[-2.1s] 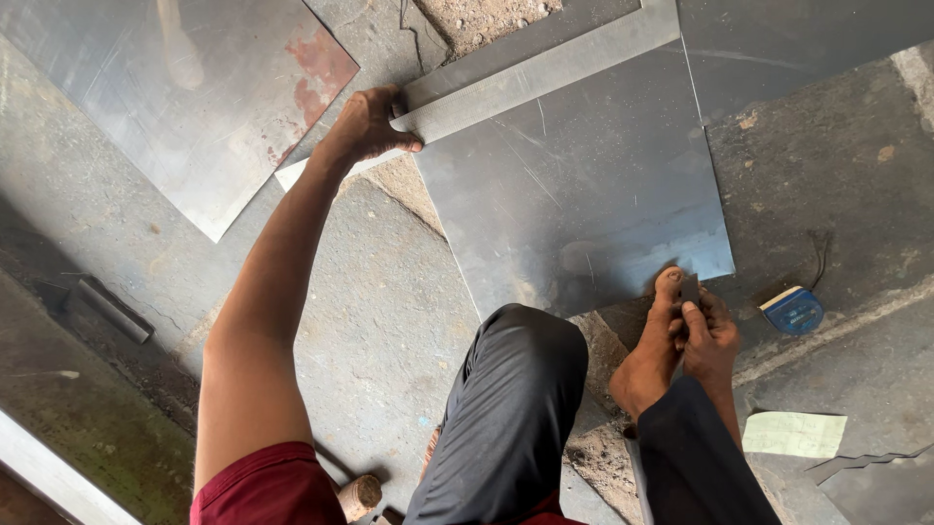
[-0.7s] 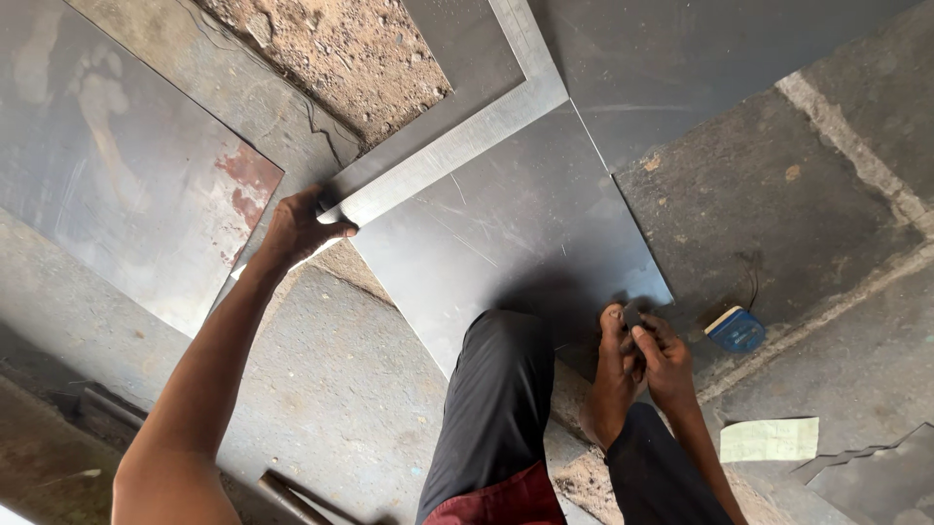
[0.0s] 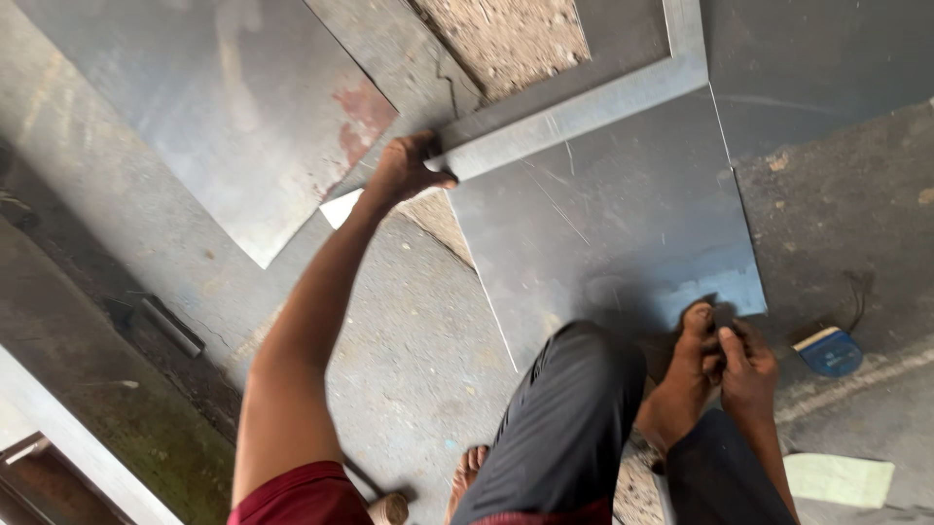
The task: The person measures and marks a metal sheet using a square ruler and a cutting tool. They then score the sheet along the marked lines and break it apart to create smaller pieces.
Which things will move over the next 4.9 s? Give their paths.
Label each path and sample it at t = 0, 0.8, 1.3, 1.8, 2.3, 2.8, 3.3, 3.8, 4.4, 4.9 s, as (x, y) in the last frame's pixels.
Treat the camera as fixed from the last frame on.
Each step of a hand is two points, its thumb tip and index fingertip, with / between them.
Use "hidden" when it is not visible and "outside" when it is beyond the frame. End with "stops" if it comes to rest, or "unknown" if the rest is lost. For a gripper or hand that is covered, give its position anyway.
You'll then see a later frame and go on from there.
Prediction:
steel L-shaped square ruler: (584, 112) (534, 106) (440, 183) (386, 229) (387, 236) (396, 241) (382, 244) (366, 238) (345, 256) (383, 259)
large notched dark metal sheet: (693, 109) (693, 109) (693, 109) (693, 109) (693, 109) (693, 109) (693, 109) (693, 109) (693, 109) (738, 60)
small flat metal scribing blade: (724, 316) (732, 300) (744, 308) (718, 305) (742, 370) (744, 414) hidden hidden hidden hidden
left hand: (454, 186)/(439, 155) (461, 178)/(444, 175) (400, 301)/(392, 303) (391, 325)/(383, 334) (377, 313)/(375, 327) (370, 316)/(379, 336) (360, 326)/(364, 338) (318, 333)/(324, 359) (296, 339)/(298, 352) (485, 132)/(486, 93)
right hand: (726, 331)/(720, 325) (732, 314)/(731, 305) (741, 319)/(744, 300) (704, 311)/(713, 298) (752, 368)/(753, 347) (730, 413)/(745, 405) (683, 394)/(697, 397) (674, 382)/(686, 385) (619, 367)/(625, 365) (600, 335)/(603, 327)

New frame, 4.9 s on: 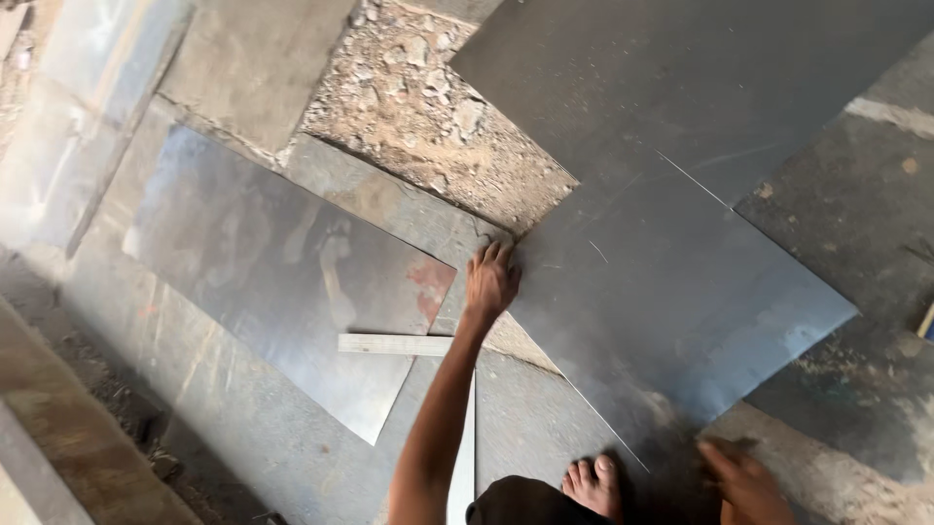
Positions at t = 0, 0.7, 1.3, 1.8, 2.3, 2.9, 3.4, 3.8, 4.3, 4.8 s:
steel L-shaped square ruler: (467, 426) (467, 426) (467, 426) (467, 426) (505, 480) (683, 409) (677, 417) (668, 417) (643, 392) (541, 360)
large notched dark metal sheet: (657, 160) (658, 126) (507, 200) (545, 239) (545, 239) (545, 239) (545, 239) (545, 239) (545, 239) (535, 258)
small flat metal scribing blade: hidden hidden hidden (885, 272) (854, 384) (817, 361) (785, 340) (766, 331) (872, 314) (850, 366)
left hand: (516, 266)/(508, 240) (540, 207)/(521, 216) (508, 317)/(511, 321) (494, 426)/(461, 394) (507, 520)/(495, 491) (641, 440)/(647, 393) (572, 487)/(552, 455) (570, 493)/(550, 466) (559, 488)/(536, 467) (521, 485)/(493, 477)
right hand: (694, 424)/(698, 419) (698, 382)/(708, 378) (672, 231)/(694, 226) (858, 266)/(868, 273) (871, 366)/(859, 376) (749, 379)/(747, 377) (767, 358)/(764, 363) (742, 349)/(747, 361) (854, 316)/(880, 306) (805, 372)/(855, 376)

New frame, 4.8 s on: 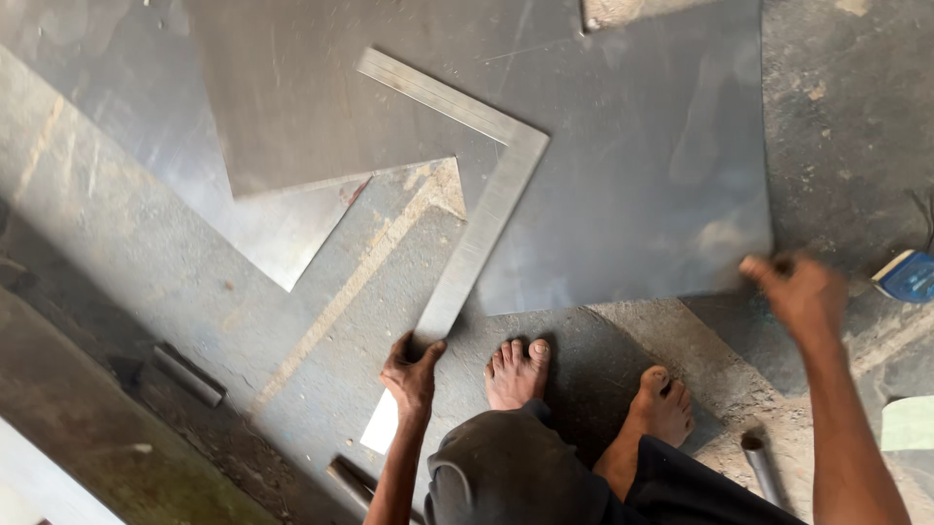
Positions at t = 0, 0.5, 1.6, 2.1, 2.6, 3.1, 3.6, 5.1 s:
steel L-shaped square ruler: (489, 222) (474, 212) (493, 182) (508, 149) (520, 158) (473, 169) (461, 163) (508, 141)
large notched dark metal sheet: (504, 90) (475, 88) (498, 138) stops
small flat metal scribing blade: (781, 265) (620, 369) (647, 391) hidden hidden hidden hidden (494, 258)
left hand: (442, 345)/(412, 333) (431, 344)/(405, 336) (422, 327)/(394, 313) (426, 312)/(391, 298) (433, 316)/(399, 294) (415, 316)/(388, 293) (402, 302)/(376, 276) (410, 301)/(386, 274)
right hand: (742, 266)/(777, 273) (609, 370)/(616, 364) (655, 401)/(645, 384) (665, 396)/(652, 375) (620, 215)/(609, 198) (451, 201)/(450, 153) (448, 193)/(451, 153) (498, 253)/(488, 236)

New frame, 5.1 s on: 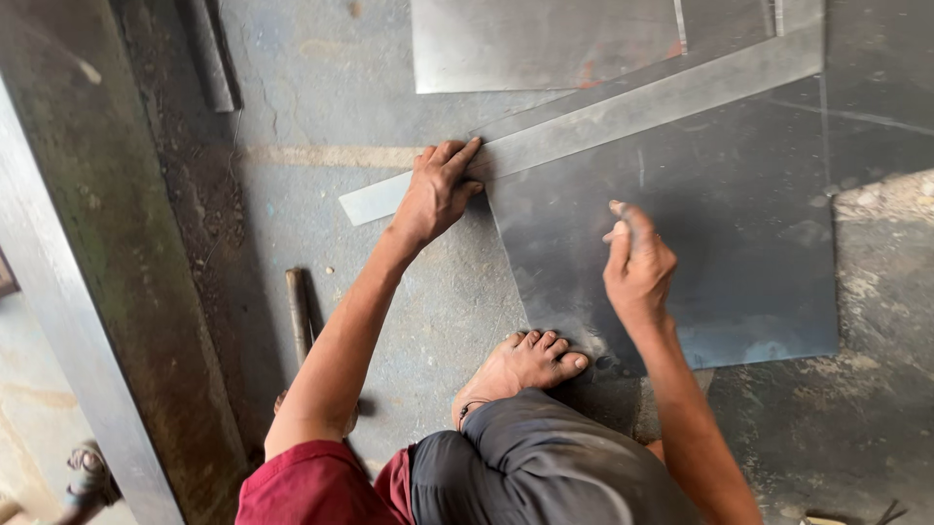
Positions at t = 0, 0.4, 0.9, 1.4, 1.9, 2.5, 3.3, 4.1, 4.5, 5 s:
steel L-shaped square ruler: (642, 109) (631, 121) (650, 124) (643, 131) (651, 134) (647, 134) (661, 125) (652, 116) (638, 112) (653, 107)
small flat metal scribing blade: (619, 222) (595, 224) (629, 234) (612, 245) (631, 246) (619, 245) (532, 220) (521, 193) (622, 171) (713, 247)
left hand: (477, 187)/(477, 139) (471, 198)/(469, 149) (487, 201)/(478, 141) (488, 204)/(482, 153) (490, 207)/(483, 159) (489, 208)/(483, 162) (493, 202)/(487, 158) (489, 195)/(482, 152) (476, 193)/(469, 152) (479, 164)/(482, 119)
right hand: (627, 220)/(634, 198) (593, 230)/(602, 212) (623, 240)/(628, 233) (606, 251)/(612, 246) (622, 251)/(627, 248) (613, 251)/(617, 247) (526, 219)/(535, 210) (520, 207)/(524, 197) (619, 182)/(627, 172) (712, 249)/(704, 249)

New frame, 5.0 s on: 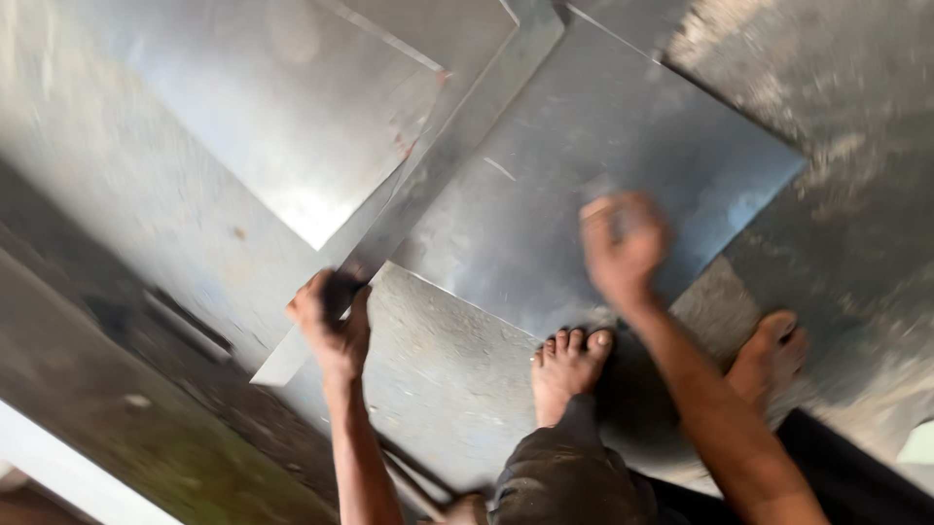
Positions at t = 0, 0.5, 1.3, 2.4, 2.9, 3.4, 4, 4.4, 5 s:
steel L-shaped square ruler: (464, 134) (610, 183) (617, 138) (607, 145) (606, 143) (602, 139) (605, 128) (645, 163) (489, 135)
small flat metal scribing blade: (604, 204) (766, 195) hidden hidden (687, 117) (888, 136) (797, 170) (768, 190) outside
left hand: (373, 289)/(337, 269) (469, 184)/(480, 151) (504, 59)/(522, 31) (500, 59)/(512, 51) (495, 43)/(505, 41) (499, 40)/(507, 42) (501, 34)/(511, 35) (534, 159)/(535, 107) (457, 269)/(424, 254)
right hand: (604, 207)/(599, 212) (767, 186)/(764, 182) (687, 221)/(675, 227) (685, 236)/(673, 241) (712, 114)/(697, 108) (921, 130)/(916, 123) (806, 177)/(797, 177) (768, 199)/(768, 193) outside

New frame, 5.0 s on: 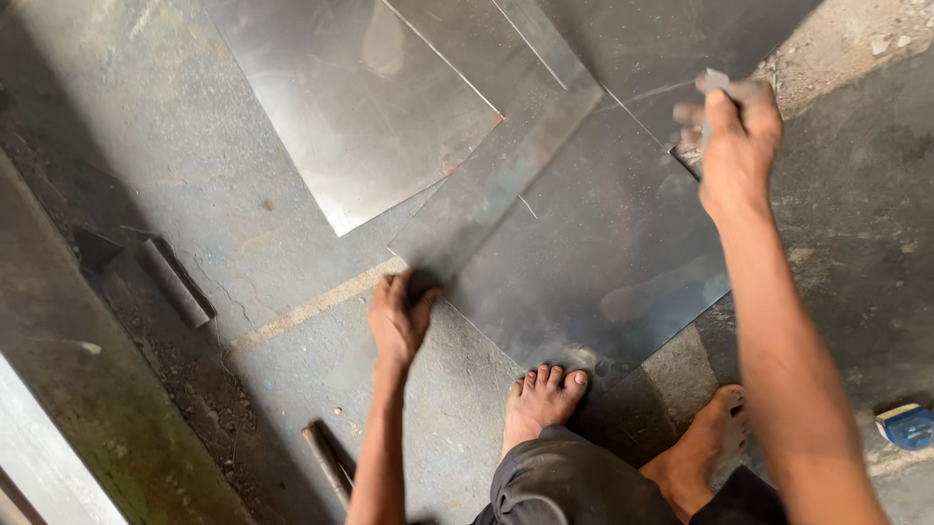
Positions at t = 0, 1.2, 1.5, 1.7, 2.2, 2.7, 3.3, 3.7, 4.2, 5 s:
steel L-shaped square ruler: (514, 178) (525, 158) (522, 157) (528, 156) (527, 160) (517, 184) (531, 191) (522, 203) stops
small flat metal scribing blade: (714, 88) (501, 306) (551, 152) (555, 155) (562, 156) (561, 177) (584, 174) (482, 288) (464, 277) (462, 279)
left hand: (442, 289)/(417, 265) (435, 271)/(411, 240) (434, 270)/(411, 238) (437, 273)/(413, 242) (441, 274)/(418, 242) (423, 293)/(402, 244) (429, 292)/(413, 258) (431, 292)/(416, 262) stops
right hand: (706, 100)/(705, 93) (489, 305)/(494, 284) (563, 163)/(557, 140) (566, 167)/(563, 145) (567, 165)/(568, 143) (577, 189)/(572, 159) (599, 195)/(595, 167) (485, 292)/(487, 273) (461, 296)/(466, 277) (461, 297)/(465, 278)

